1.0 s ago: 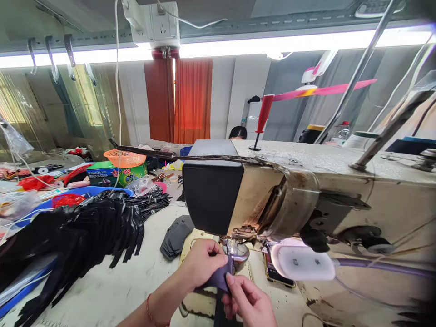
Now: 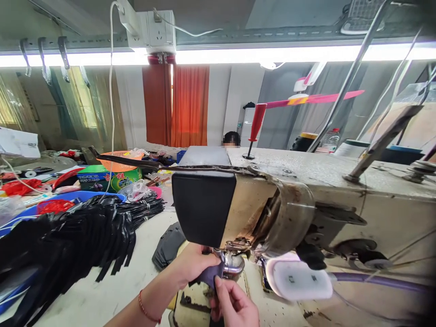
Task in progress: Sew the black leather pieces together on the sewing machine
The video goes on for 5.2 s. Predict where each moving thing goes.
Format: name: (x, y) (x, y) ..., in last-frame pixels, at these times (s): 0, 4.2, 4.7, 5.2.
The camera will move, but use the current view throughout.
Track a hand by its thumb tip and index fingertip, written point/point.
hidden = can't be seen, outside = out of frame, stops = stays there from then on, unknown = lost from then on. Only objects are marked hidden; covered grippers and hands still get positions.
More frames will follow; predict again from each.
black leather piece: hidden outside outside (214, 289)
left hand: (219, 262)/(225, 256) outside outside (221, 271)/(218, 275)

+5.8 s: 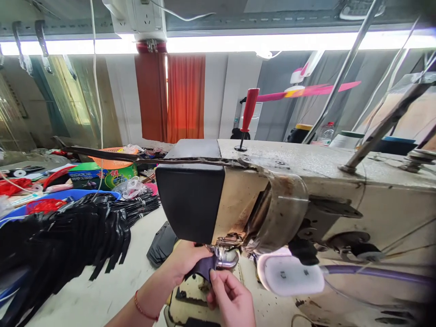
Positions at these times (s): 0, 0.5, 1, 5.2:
left hand: (215, 252)/(218, 245) (214, 254)/(217, 243) (220, 247)/(219, 239) (211, 276)/(213, 281)
right hand: (211, 270)/(208, 287) (212, 271)/(211, 291) (213, 266)/(212, 287) (215, 299)/(212, 315)

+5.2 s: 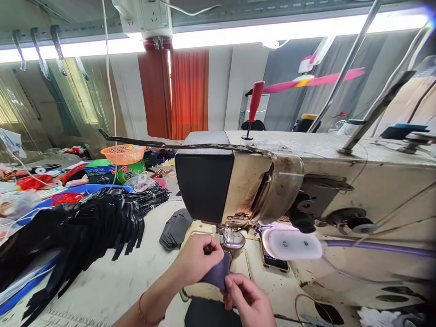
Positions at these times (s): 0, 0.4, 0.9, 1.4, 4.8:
black leather piece: (218, 271) (214, 248) (215, 247) (216, 247) hidden
left hand: (221, 255)/(223, 259) (222, 235)/(229, 232) (228, 229)/(229, 227) (228, 229)/(229, 227) (222, 319)/(231, 303)
right hand: (225, 272)/(223, 286) (222, 251)/(219, 263) stops

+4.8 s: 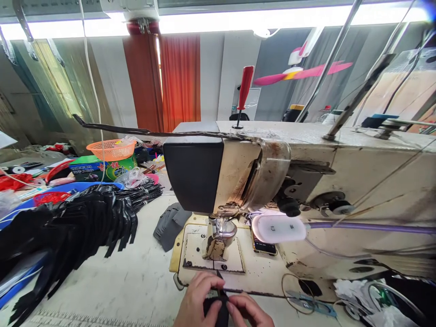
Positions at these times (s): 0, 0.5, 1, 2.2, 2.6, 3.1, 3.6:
black leather piece: (217, 309) (220, 304) (213, 258) (206, 239) (204, 239) (206, 238) (206, 235)
left hand: (215, 302)/(224, 286) (223, 294)/(223, 295) (218, 245)/(217, 247) (216, 230)/(218, 223) (216, 231)/(219, 220) (217, 230)/(217, 225) (220, 222)/(222, 219)

